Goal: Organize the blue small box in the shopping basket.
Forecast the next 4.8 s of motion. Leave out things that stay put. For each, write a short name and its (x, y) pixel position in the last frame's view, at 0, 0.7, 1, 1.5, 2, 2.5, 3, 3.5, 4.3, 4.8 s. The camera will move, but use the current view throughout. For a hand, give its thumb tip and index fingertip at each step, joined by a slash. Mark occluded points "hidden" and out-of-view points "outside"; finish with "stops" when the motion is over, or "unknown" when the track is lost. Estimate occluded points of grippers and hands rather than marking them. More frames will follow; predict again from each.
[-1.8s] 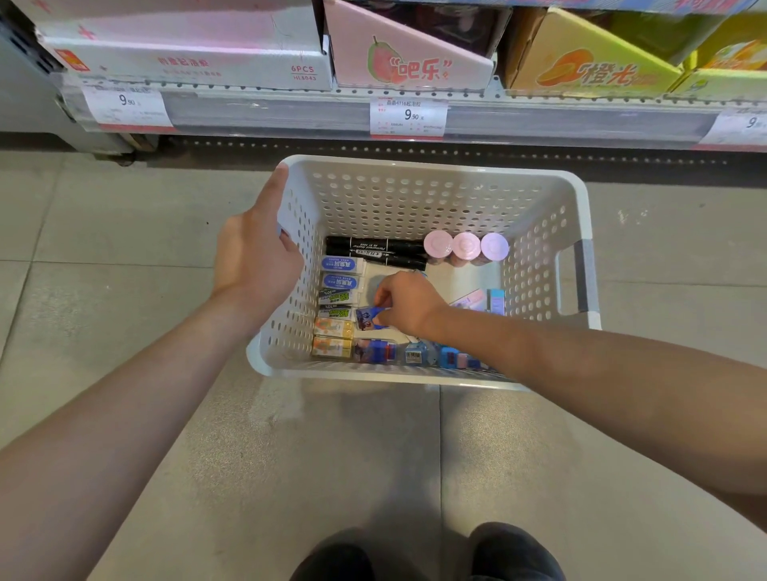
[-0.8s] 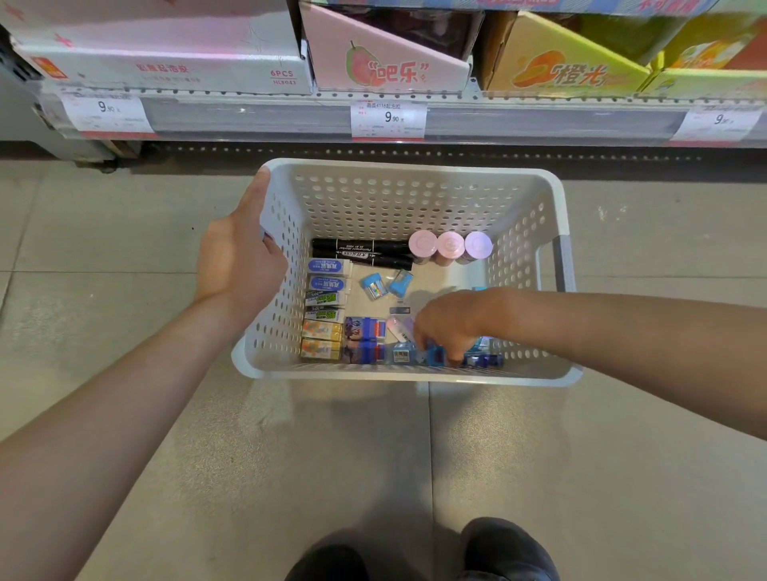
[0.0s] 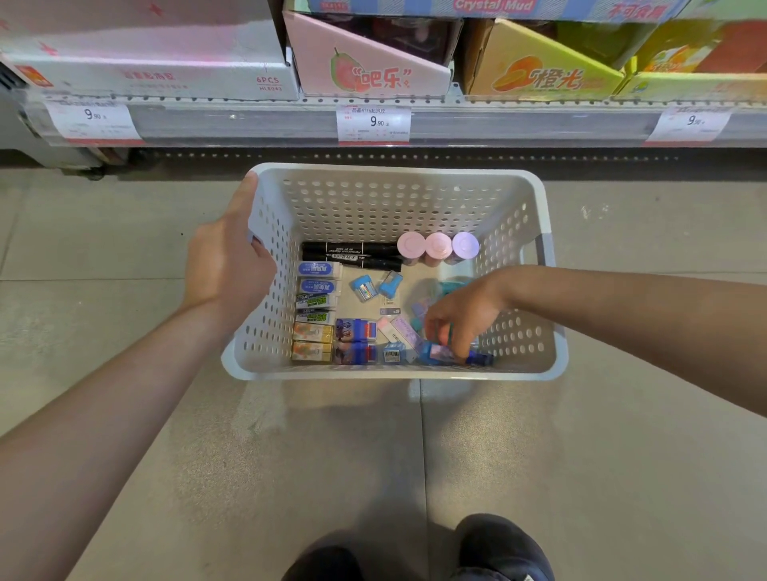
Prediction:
small blue cartoon box: (453, 353) (464, 354) (459, 356) (450, 359) (398, 324) (399, 298) (358, 315) stops
white eraser with blue label: hidden hidden hidden hidden (456, 359) (456, 359) (456, 359) (456, 359) (456, 359) (425, 337)
left hand: (244, 238)/(243, 165) (245, 237)/(244, 165) (245, 236)/(243, 166) (250, 236)/(252, 163) (253, 238)/(260, 165) (250, 247)/(248, 172) stops
right hand: (455, 355)/(435, 346) (448, 326)/(430, 330) (454, 353)/(463, 345) (450, 365)/(464, 370) (398, 311)/(390, 333) (397, 286)/(399, 294) (369, 312)/(373, 312) (379, 309)/(386, 311) (446, 339)/(435, 340) (451, 345)/(440, 346)

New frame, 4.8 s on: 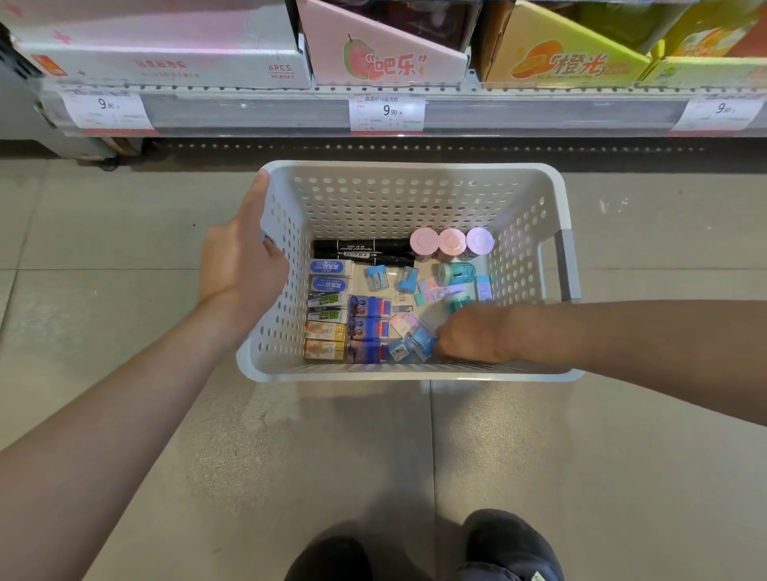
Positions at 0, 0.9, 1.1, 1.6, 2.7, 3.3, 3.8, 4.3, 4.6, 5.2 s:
white eraser with blue label: (436, 330) (383, 290) (373, 299) (331, 283) stops
right hand: (462, 339)/(450, 340) (367, 309)/(368, 284) (348, 292)/(358, 295) (338, 288)/(348, 283) (369, 266)/(359, 264) (476, 326)/(462, 321) (455, 334)/(437, 317) (394, 321)/(370, 287) (398, 287)/(378, 276) (376, 270)/(382, 259)

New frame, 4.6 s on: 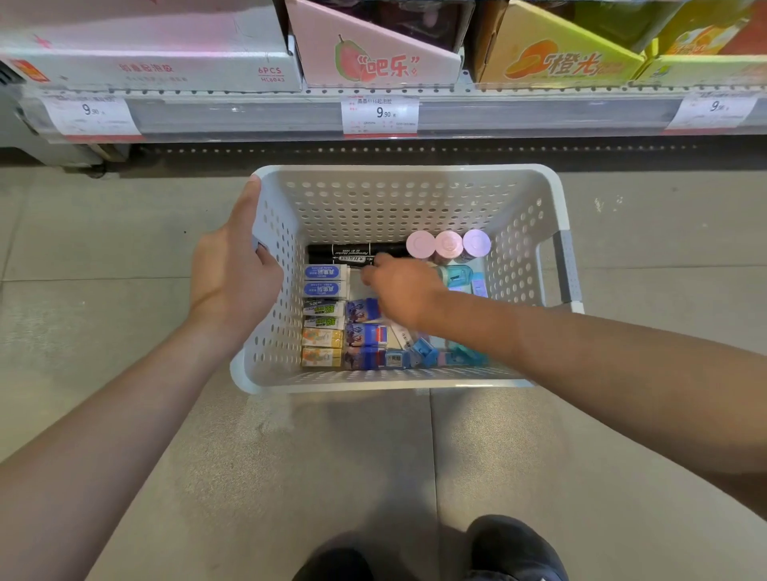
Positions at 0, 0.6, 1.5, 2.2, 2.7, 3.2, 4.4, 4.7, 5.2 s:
small blue pencil sharpener: (377, 278) (373, 274) (366, 271) (367, 272) (359, 274) stops
right hand: (394, 292)/(374, 281) (372, 274)/(378, 263) (361, 261)/(357, 268) (368, 276)/(362, 259) (373, 278)/(360, 258) (413, 289)/(395, 281) (383, 275)/(379, 263) (389, 275)/(383, 267) (418, 352)/(422, 324)

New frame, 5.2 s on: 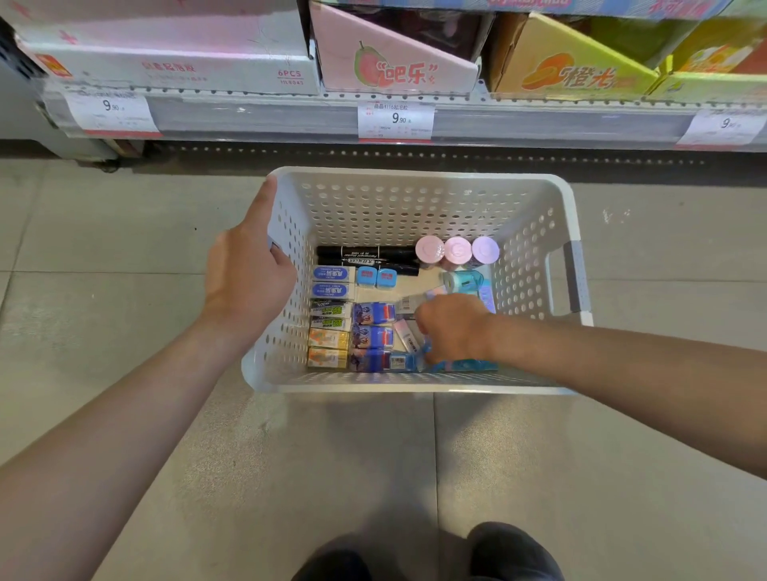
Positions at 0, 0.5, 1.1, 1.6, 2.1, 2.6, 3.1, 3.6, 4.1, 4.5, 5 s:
small blue pencil sharpener: (428, 351) (395, 304) (383, 282) (371, 288) (365, 290) stops
small blue pencil sharpener: (401, 361) (401, 361) (401, 361) (401, 361) (401, 361) (401, 361) (399, 332) (396, 296) (413, 284) (402, 284) (384, 288)
right hand: (425, 356)/(428, 328) (389, 318)/(392, 292) (376, 288)/(373, 273) (372, 298)/(362, 276) (361, 292)/(363, 271) (385, 341)/(372, 332) (405, 358)/(381, 356) (399, 315)/(376, 289) (403, 272)/(403, 274) (404, 294)/(397, 274) (385, 295)/(377, 272)

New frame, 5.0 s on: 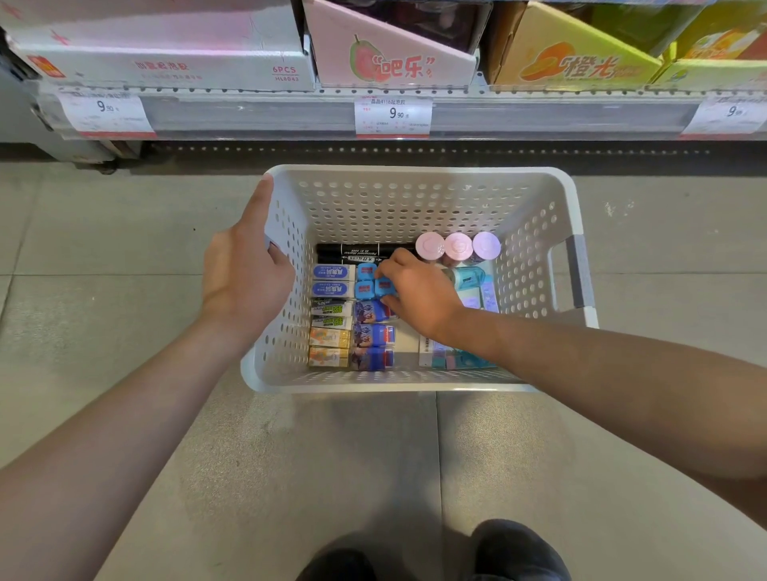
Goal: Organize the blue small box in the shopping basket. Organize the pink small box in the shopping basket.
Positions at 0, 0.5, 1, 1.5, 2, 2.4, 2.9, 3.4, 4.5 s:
teal sharpener with flower cap: (466, 278) (466, 278) (466, 278) hidden hidden hidden (422, 284) (407, 288) (409, 286)
teal sharpener with flower cap: (472, 348) (472, 348) (472, 348) (472, 348) (472, 348) (472, 348) (472, 348) (472, 348) (511, 297)
right hand: (386, 293)/(377, 270) (397, 296)/(385, 275) (392, 300)/(385, 277) (453, 272)/(435, 271) (468, 279)/(441, 279) (469, 285)/(438, 282) (427, 292)/(415, 270) (418, 302)/(404, 269) (476, 279)/(472, 281)

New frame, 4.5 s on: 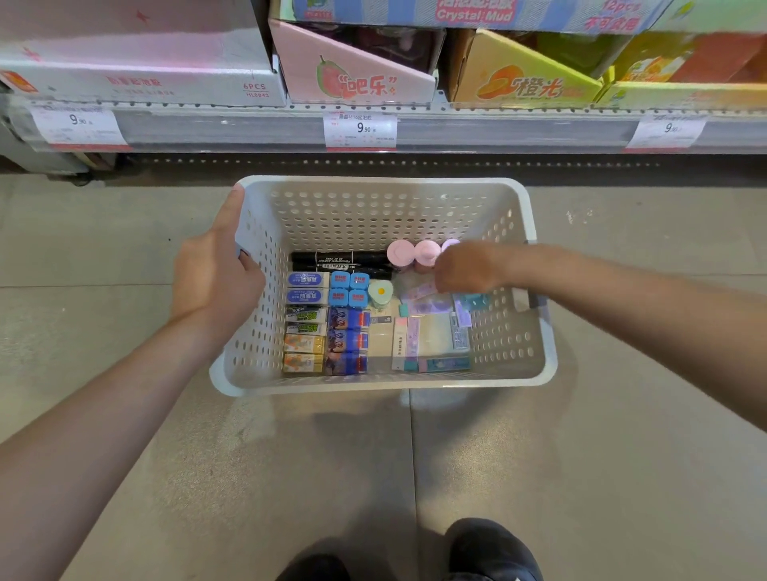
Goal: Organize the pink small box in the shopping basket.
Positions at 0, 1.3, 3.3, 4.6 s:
teal sharpener with flower cap: (473, 300) (410, 323) (412, 293) (412, 293)
small pink box: (399, 338) (399, 338) (376, 339) (376, 341)
right hand: (442, 283)/(440, 286) (396, 316)/(392, 309) (384, 340)/(383, 322) (391, 329)/(381, 323)

